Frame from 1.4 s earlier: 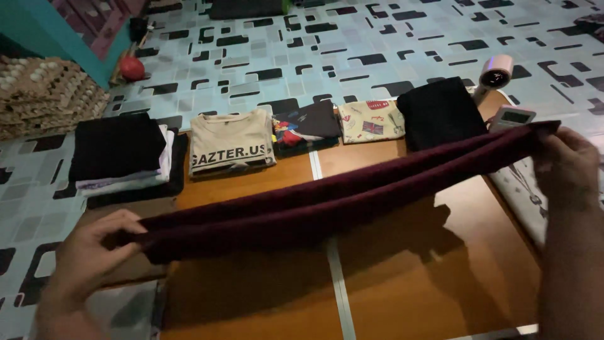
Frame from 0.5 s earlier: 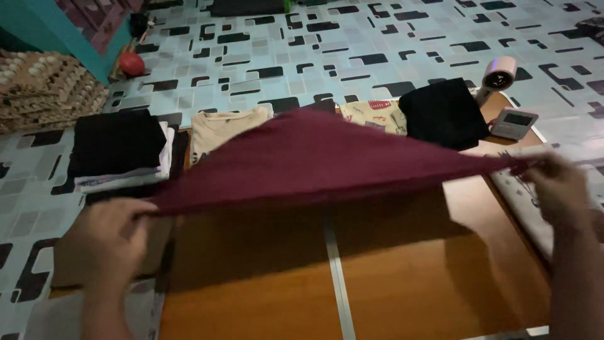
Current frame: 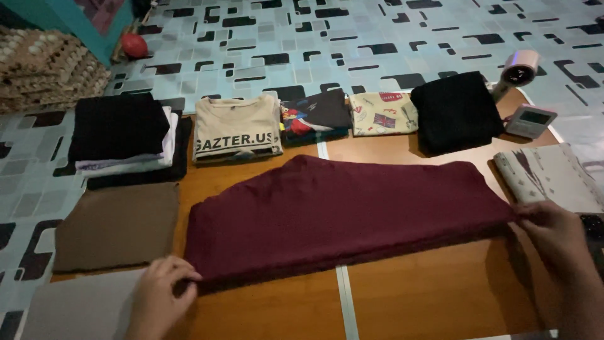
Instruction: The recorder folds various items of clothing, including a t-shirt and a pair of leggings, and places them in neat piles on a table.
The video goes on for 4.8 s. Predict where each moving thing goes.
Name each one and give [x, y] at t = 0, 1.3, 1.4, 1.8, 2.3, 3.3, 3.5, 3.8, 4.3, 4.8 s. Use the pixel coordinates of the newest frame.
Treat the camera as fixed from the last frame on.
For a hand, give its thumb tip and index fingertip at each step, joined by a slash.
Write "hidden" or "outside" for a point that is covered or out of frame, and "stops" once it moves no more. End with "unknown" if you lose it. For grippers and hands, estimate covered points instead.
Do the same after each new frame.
maroon leggings: [344, 212] [340, 218] [340, 218] [337, 216] [336, 217] [336, 220] [339, 221] [336, 224] [340, 219] [335, 219]
left hand: [193, 279]/[192, 273] [206, 216]/[179, 208] [211, 220]/[184, 203] [239, 232]/[218, 204] [230, 283]/[224, 267] [274, 226]/[251, 200] [288, 234]/[260, 199] [279, 240]/[237, 203] [266, 230]/[231, 204] [338, 241]/[328, 202]
right hand: [523, 220]/[521, 210] [363, 213]/[364, 182] [361, 216]/[364, 182] [360, 221]/[370, 183] [331, 269]/[328, 252] [305, 166]/[304, 160] [294, 168]/[291, 161] [285, 174]/[283, 160] [316, 226]/[317, 191] [457, 170]/[466, 162]

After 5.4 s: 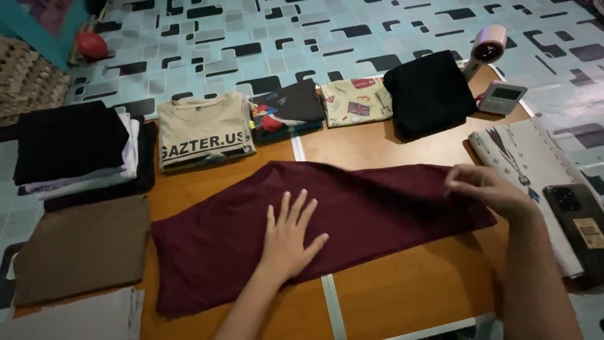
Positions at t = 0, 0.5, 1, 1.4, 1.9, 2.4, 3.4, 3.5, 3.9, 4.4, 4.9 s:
left hand: [326, 237]/[313, 200] [317, 227]/[299, 192] [319, 228]/[301, 191] [319, 229]/[301, 192] [319, 229]/[302, 192] [339, 260]/[327, 238] [336, 244]/[323, 203] [339, 255]/[324, 206] [342, 263]/[324, 208] stops
right hand: [451, 182]/[449, 185] [449, 162]/[454, 161] [428, 226]/[441, 203] [453, 182]/[454, 179] [445, 167]/[458, 162] [459, 168]/[465, 172] [444, 166]/[458, 169] [448, 165]/[459, 166] [446, 160]/[456, 162] [419, 173]/[430, 150] [415, 178]/[427, 152]

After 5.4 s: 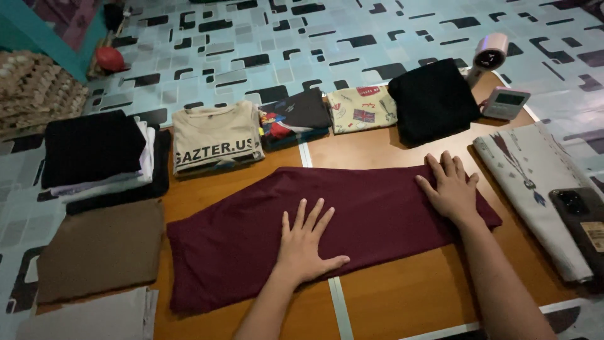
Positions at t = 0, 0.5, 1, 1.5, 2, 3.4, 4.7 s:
maroon leggings: [334, 221] [334, 221] [337, 224] [338, 225] [332, 226] [336, 225] [318, 224]
left hand: [347, 261]/[330, 208] [330, 250]/[307, 205] [255, 252]/[218, 227] [247, 243]/[215, 220] [318, 197]/[315, 177] [347, 259]/[331, 213] [290, 228]/[291, 214]
right hand: [419, 180]/[430, 155] [421, 180]/[432, 155] [432, 184]/[444, 158] [431, 204]/[447, 173] [344, 291]/[330, 251] [451, 203]/[479, 195] [350, 207]/[355, 172]

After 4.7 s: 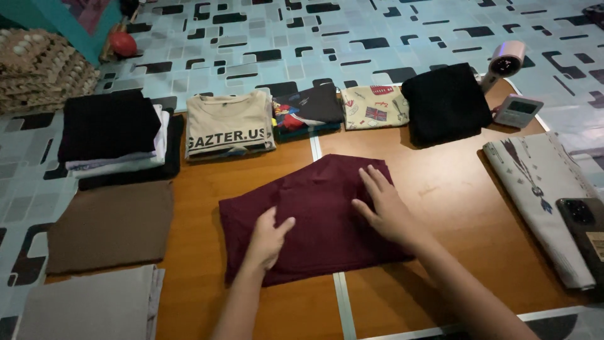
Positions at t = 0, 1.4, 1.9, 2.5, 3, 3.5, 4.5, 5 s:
left hand: [295, 219]/[296, 206] [264, 200]/[267, 196] [267, 201]/[262, 207] [265, 207]/[264, 211] [282, 218]/[266, 209] [318, 229]/[305, 195] [315, 228]/[296, 190] [373, 265]/[362, 255]
right hand: [355, 202]/[363, 169] [358, 154]/[369, 162] [316, 221]/[324, 185] [389, 234]/[376, 201] [405, 256]/[396, 237] [322, 234]/[326, 195] [365, 213]/[381, 179] [394, 177]/[401, 177]

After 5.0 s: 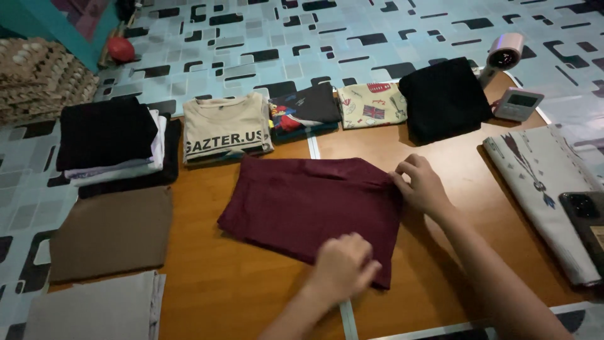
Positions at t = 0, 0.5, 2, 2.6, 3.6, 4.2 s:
maroon leggings: [316, 212] [314, 212] [334, 224] [329, 220] [325, 200] [326, 203]
left hand: [375, 264]/[363, 254] [390, 294]/[373, 278] [353, 300]/[354, 291] [262, 214]/[270, 217] [320, 215]/[303, 183] [312, 203]/[290, 168]
right hand: [393, 174]/[400, 174] [396, 194]/[397, 188] [435, 236]/[424, 232] [342, 169]/[343, 168] [314, 196]/[312, 172] [346, 179]/[347, 157]

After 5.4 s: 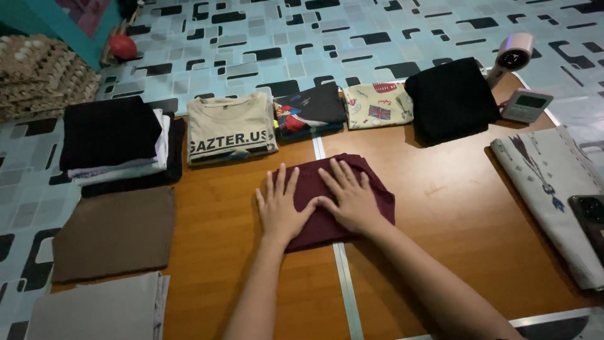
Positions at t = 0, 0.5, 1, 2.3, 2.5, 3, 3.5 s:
maroon leggings: [330, 201] [345, 207] [340, 209] [340, 209] [340, 214] [345, 217] [345, 217]
left hand: [316, 201]/[296, 168] [323, 214]/[307, 175] [299, 195]/[280, 171] [290, 221]/[275, 214] [290, 225]/[275, 219] [356, 222]/[330, 181] [361, 233]/[332, 183]
right hand: [319, 199]/[322, 169] [309, 208]/[317, 170] [357, 189]/[368, 161] [399, 238]/[414, 242] [399, 247]/[410, 245] [386, 175]/[393, 177] [373, 166]/[379, 173]

